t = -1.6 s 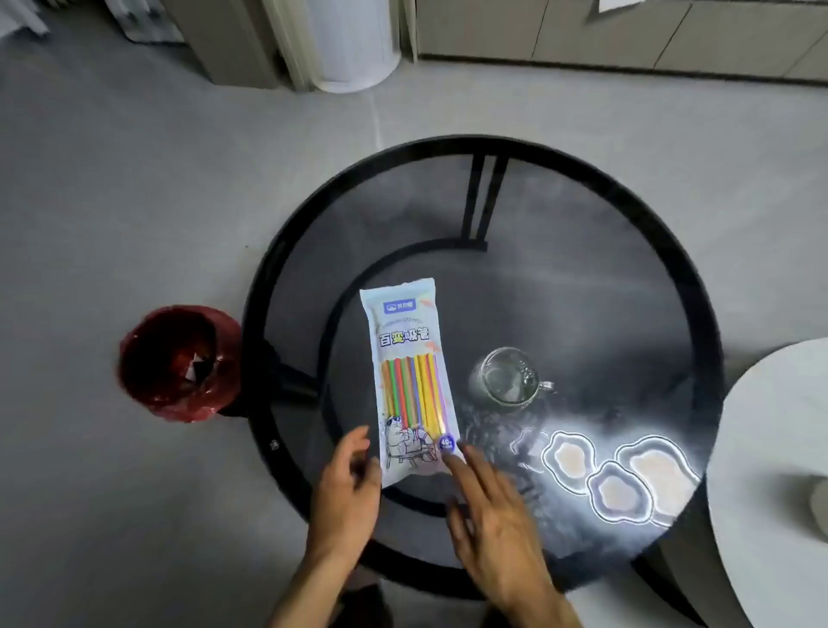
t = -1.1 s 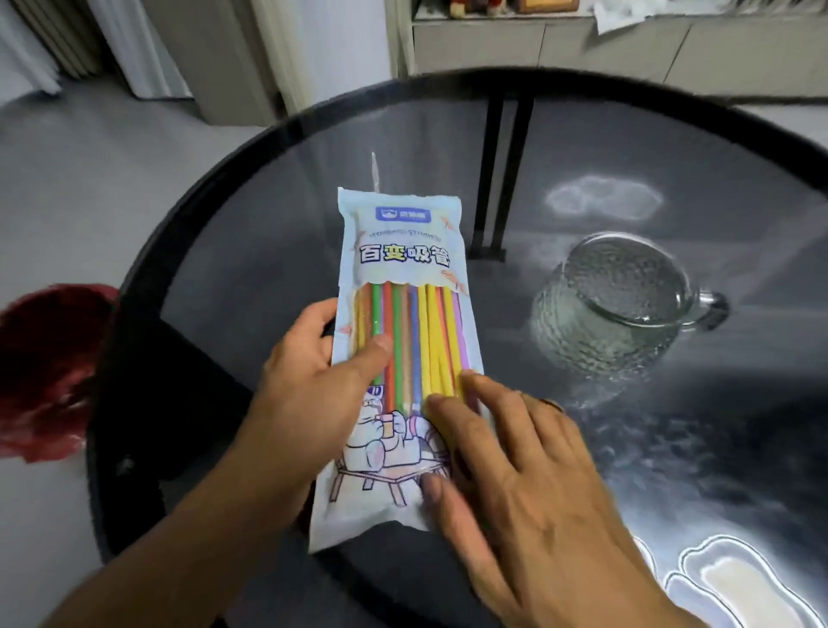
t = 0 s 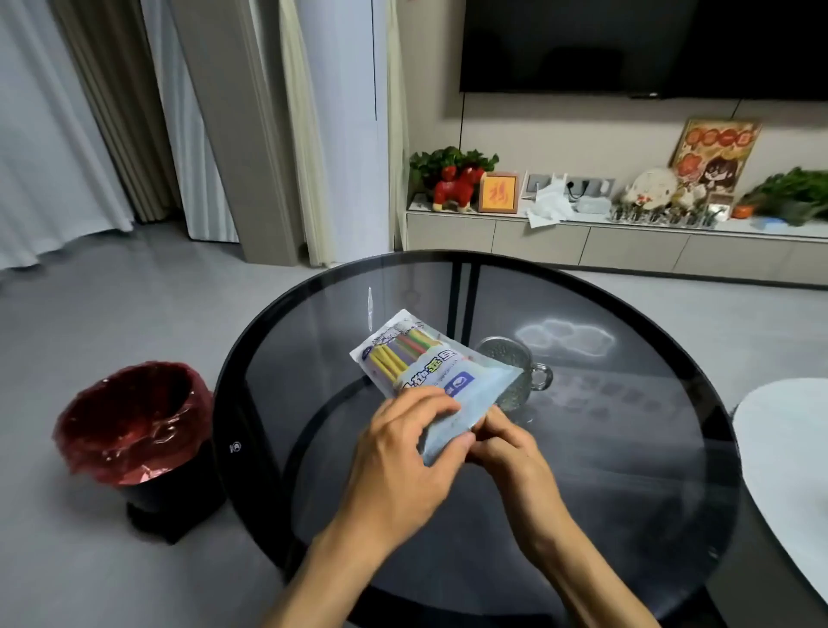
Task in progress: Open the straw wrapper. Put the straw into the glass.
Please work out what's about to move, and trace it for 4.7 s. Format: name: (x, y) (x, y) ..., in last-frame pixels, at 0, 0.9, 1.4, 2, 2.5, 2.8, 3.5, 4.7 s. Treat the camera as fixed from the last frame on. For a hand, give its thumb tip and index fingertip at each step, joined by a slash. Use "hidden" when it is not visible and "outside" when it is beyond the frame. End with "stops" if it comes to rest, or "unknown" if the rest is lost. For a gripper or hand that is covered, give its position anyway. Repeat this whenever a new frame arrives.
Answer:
light blue straw packet: (431, 373) (409, 361) (397, 363) (381, 379) (402, 392) (411, 391) (360, 280) (355, 374)
left hand: (467, 435)/(459, 414) (433, 418)/(436, 416) (431, 435)/(425, 440) (410, 407)/(412, 410) (374, 410)/(372, 397) (382, 416)/(391, 418) (413, 397)/(380, 375) (430, 436)/(428, 396)
right hand: (460, 451)/(443, 437) (446, 406)/(419, 402) (439, 426)/(429, 450) (457, 425)/(461, 424) (451, 430)/(445, 432) (456, 406)/(442, 409) (465, 362)/(463, 341) (560, 441)/(566, 454)

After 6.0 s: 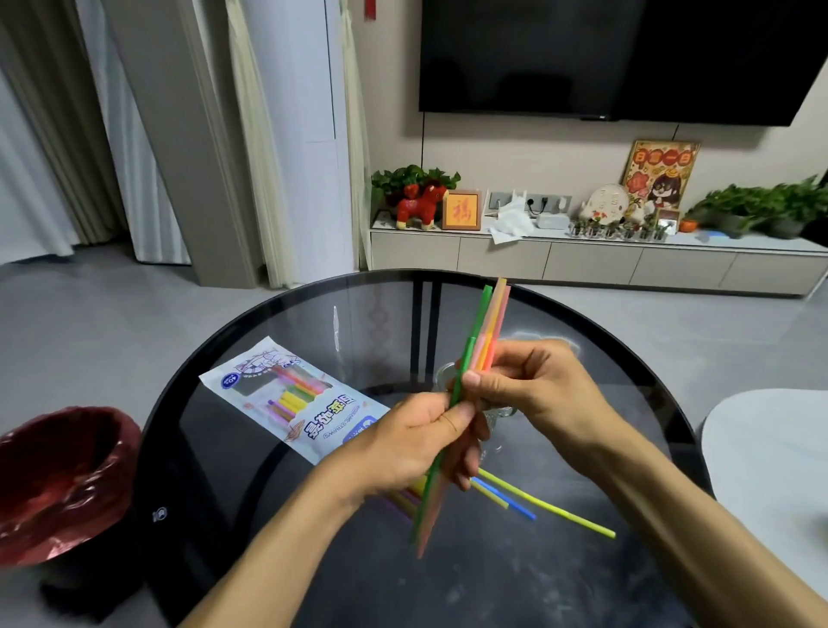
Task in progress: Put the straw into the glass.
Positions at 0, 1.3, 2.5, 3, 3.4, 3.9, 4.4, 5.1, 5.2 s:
light blue straw packet: (300, 405) (300, 405) (300, 405) (300, 405) (300, 405) (300, 405) (300, 405) (290, 420) (290, 420)
bunch of green and orange straws: (463, 401) (489, 431) (524, 359) stops
bunch of yellow, blue, purple and teal straws: hidden hidden hidden (491, 460) (507, 426) (420, 428) (410, 438) (528, 404) (535, 384)
left hand: (473, 401)/(479, 437) (486, 504)/(489, 522) (410, 476)/(423, 439) (405, 479)/(417, 443) (398, 481)/(407, 443) (418, 500)/(425, 462) (418, 507)/(425, 464) (406, 469)/(408, 436) (407, 466)/(405, 438)
right hand: (464, 379)/(459, 377) (476, 470)/(466, 458) (511, 418)/(524, 405) (544, 488)/(557, 485) (548, 440)/(549, 457) (458, 459)/(463, 468) (463, 470)/(469, 461) (598, 431)/(614, 449) (608, 421)/(628, 441)

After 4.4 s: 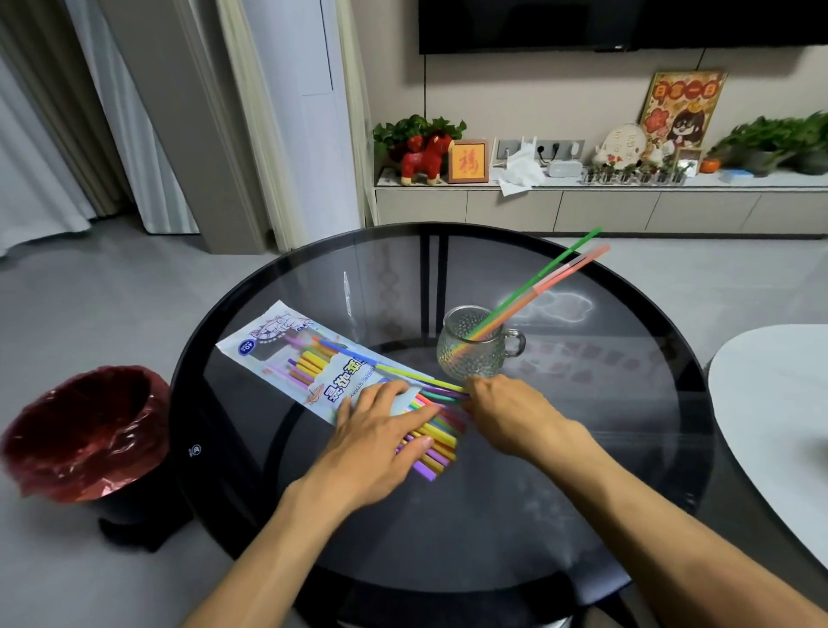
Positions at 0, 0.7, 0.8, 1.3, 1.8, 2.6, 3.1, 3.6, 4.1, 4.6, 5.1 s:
light blue straw packet: (321, 366) (305, 361) (306, 362) (301, 359) (301, 359) (301, 359) (301, 359) (301, 359) (301, 359) (251, 369) (326, 367)
bunch of yellow, blue, purple and teal straws: (420, 379) (549, 339) (558, 318) (459, 368) (466, 336) (463, 377) (573, 261) (527, 291) (531, 297) stops
bunch of red, purple and yellow straws: hidden hidden hidden hidden hidden hidden hidden hidden hidden (502, 389) (440, 379)
left hand: (429, 436)/(435, 400) (417, 406)/(418, 377) (418, 403)/(415, 378) (425, 379)/(433, 366) (468, 393)/(481, 410) (472, 481)/(476, 482) (381, 378)/(399, 365) (405, 410)/(412, 381) (390, 413)/(413, 370) (353, 416)/(377, 364) (422, 440)/(436, 396)
right hand: (471, 405)/(477, 398) (602, 362)/(617, 377) (611, 352)/(630, 369) (499, 339)/(484, 311) (466, 357)/(453, 305) (439, 381)/(428, 373) (556, 257)/(556, 257) (516, 284)/(520, 288) (522, 355)/(520, 360) (549, 401)/(556, 403) (457, 403)/(470, 413)

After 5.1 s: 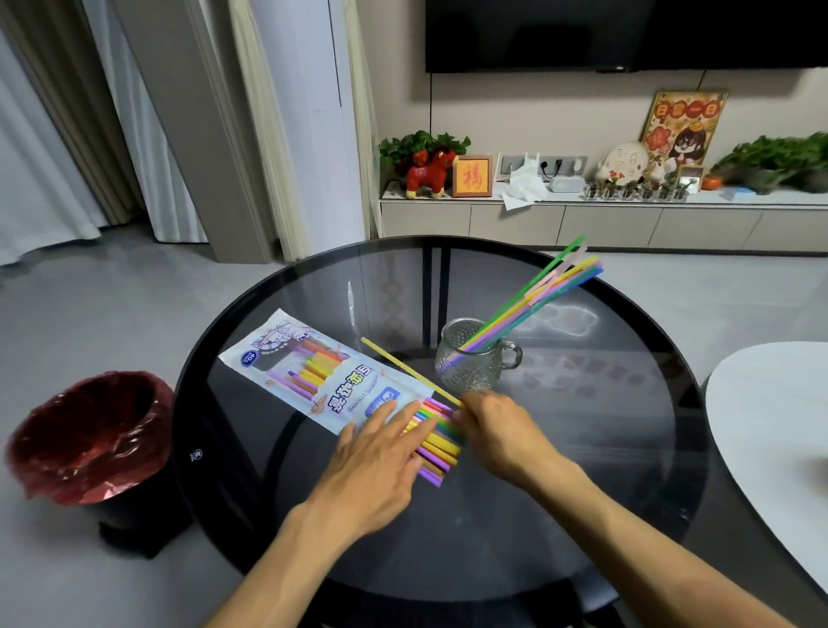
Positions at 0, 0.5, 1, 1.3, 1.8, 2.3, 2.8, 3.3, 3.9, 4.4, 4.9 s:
light blue straw packet: (326, 375) (329, 371) (320, 369) (303, 359) stops
bunch of red, purple and yellow straws: (437, 390) (411, 387) (453, 388) (519, 363) (436, 373) (422, 322) (463, 359) (458, 388) (592, 267) (516, 307) (517, 307)
left hand: (418, 450)/(433, 406) (416, 446)/(434, 408) (396, 460)/(419, 411) (376, 430)/(401, 370) (422, 403)/(446, 342) (439, 363)/(453, 360) (457, 441)/(471, 444) (476, 443)/(488, 472) (383, 379)/(399, 369) (408, 422)/(420, 407) (415, 411)/(416, 381)
right hand: (453, 414)/(467, 424) (463, 409)/(470, 404) (499, 402)/(503, 397) (582, 377)/(589, 399) (489, 402)/(500, 431) (507, 328)/(488, 325) (461, 367)/(441, 357) (451, 357)/(443, 362) (592, 253)/(589, 258) (505, 300)/(503, 314) (501, 431)/(515, 423)

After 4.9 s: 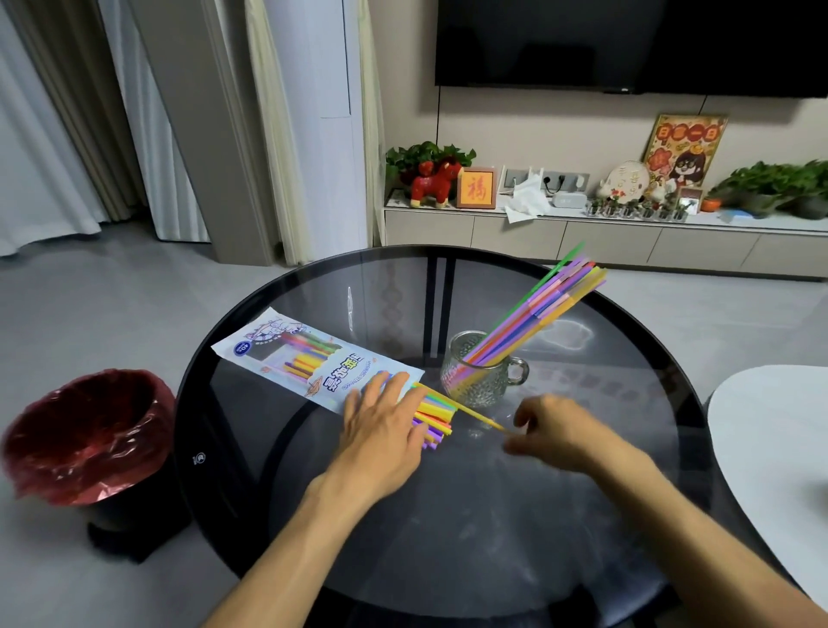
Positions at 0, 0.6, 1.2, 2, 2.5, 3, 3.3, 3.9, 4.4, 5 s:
light blue straw packet: (318, 366) (318, 366) (318, 366) (318, 366) (318, 366) (318, 366) (318, 366) (318, 366) (318, 366) (348, 372)
bunch of yellow, green and pink straws: hidden (439, 418) (449, 413) (549, 359) (474, 330) (447, 380) (480, 359) (547, 308) (530, 321) (530, 321)
left hand: (423, 421)/(424, 391) (433, 451)/(431, 409) (434, 448)/(426, 406) (421, 417)/(406, 368) (455, 356)/(467, 358) (462, 451)/(476, 461) (459, 433)/(476, 428) (423, 442)/(416, 394) (425, 433)/(419, 405) (429, 451)/(425, 404)
right hand: (508, 445)/(521, 437) (447, 421)/(450, 430) (460, 425)/(476, 433) (590, 398)/(603, 424) (551, 305)/(513, 355) (449, 398)/(436, 396) (464, 367)/(463, 373) (531, 300)/(528, 301) (502, 392)/(532, 423) (446, 426)/(451, 438)

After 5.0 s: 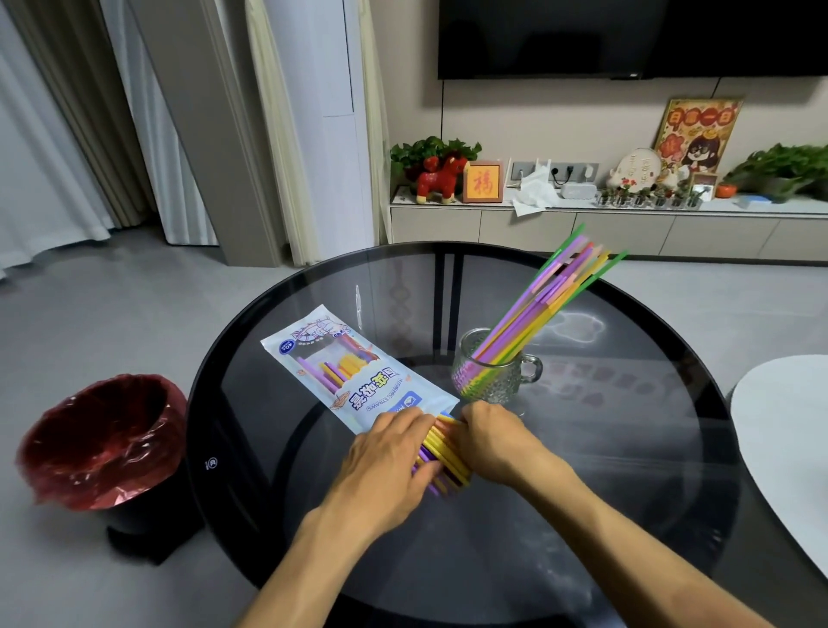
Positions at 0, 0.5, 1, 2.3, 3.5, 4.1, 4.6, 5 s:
light blue straw packet: (357, 375) (330, 360) (344, 365) stops
bunch of pink, blue and yellow straws: (449, 425) (512, 391) (468, 384) (546, 302) (539, 319) stops
bunch of yellow and teal straws: hidden hidden hidden hidden (484, 421) (453, 417) (484, 408) (556, 358)
left hand: (442, 452)/(436, 404) (424, 424)/(403, 379) (454, 400)/(475, 353) (433, 395)/(445, 380) (434, 446)/(423, 404) (448, 467)/(438, 419) (448, 457)/(435, 415) (442, 441)/(429, 396)
right hand: (459, 426)/(464, 438) (575, 403)/(588, 430) (525, 402)/(538, 440) (549, 285)/(547, 281) (521, 446)/(537, 445) (467, 423)/(471, 406) (521, 420)/(520, 425) (642, 391)/(653, 422)

